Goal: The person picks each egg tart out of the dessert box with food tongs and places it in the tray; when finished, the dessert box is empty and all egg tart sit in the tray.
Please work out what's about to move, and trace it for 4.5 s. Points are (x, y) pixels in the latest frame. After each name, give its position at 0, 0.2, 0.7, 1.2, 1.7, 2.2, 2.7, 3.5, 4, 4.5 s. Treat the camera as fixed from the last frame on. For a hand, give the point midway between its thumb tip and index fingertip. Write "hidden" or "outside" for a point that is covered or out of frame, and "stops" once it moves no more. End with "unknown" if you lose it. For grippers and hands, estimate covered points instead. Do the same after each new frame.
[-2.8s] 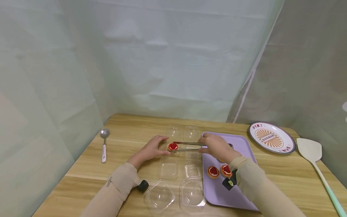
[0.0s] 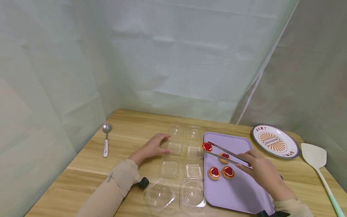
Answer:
metal food tongs: (239, 161) (240, 163) (242, 165) (243, 167) (242, 167) (244, 161) (258, 159) (276, 165) (283, 172) (285, 175)
egg tart with red fruit topping: (207, 146) (208, 149) (210, 150) (211, 154) stops
right hand: (232, 162) (232, 164) (235, 166) (235, 168) (234, 168) (244, 164) (258, 166) (278, 174) (285, 180) (288, 183)

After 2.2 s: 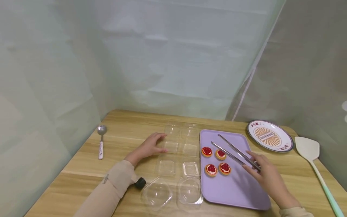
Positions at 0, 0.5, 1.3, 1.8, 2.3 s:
metal food tongs: (240, 157) (254, 155) (271, 159) (278, 166) (280, 169)
right hand: (240, 160) (254, 162) (273, 169) (280, 174) (283, 177)

